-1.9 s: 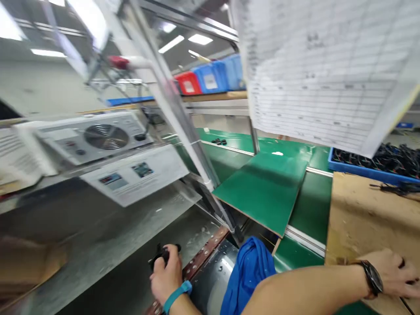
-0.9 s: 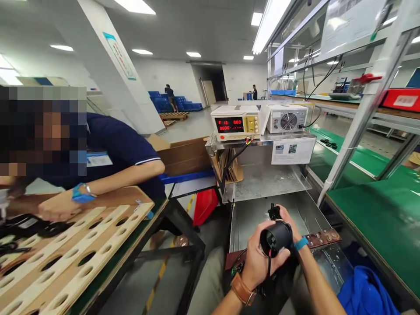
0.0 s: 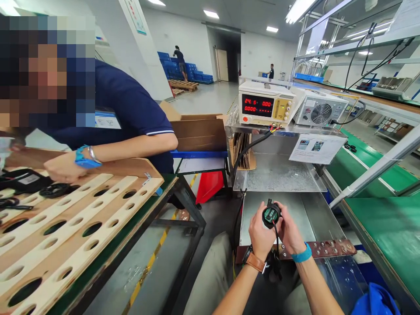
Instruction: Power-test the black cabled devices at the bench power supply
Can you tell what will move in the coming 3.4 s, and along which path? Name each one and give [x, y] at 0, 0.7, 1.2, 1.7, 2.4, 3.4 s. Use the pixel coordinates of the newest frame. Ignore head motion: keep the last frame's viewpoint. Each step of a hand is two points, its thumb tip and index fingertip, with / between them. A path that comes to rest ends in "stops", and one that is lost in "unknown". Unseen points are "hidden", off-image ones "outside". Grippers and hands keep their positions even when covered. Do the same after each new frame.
black cabled pump: [270, 215] [277, 205] [276, 215] stops
left hand: [277, 218]/[267, 205] [306, 294]/[302, 277] [277, 223]/[271, 223] [279, 227]/[272, 233] [277, 228]/[271, 233] [277, 224]/[271, 229]
right hand: [284, 208]/[275, 204] [277, 202]/[275, 201] [274, 213]/[275, 209] stops

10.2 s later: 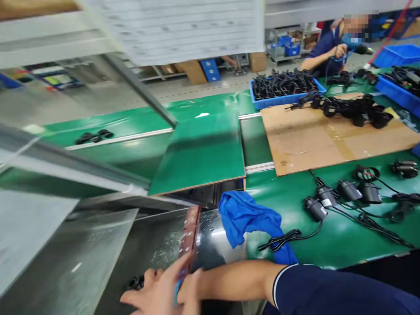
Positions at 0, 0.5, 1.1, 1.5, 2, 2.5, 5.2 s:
black cabled pump: [316, 208] [315, 209] outside outside outside outside [162, 292]
small black pump head cover: [136, 283] [143, 272] outside outside outside outside hidden
right hand: outside/[118, 305] [127, 310]/[130, 288] unknown

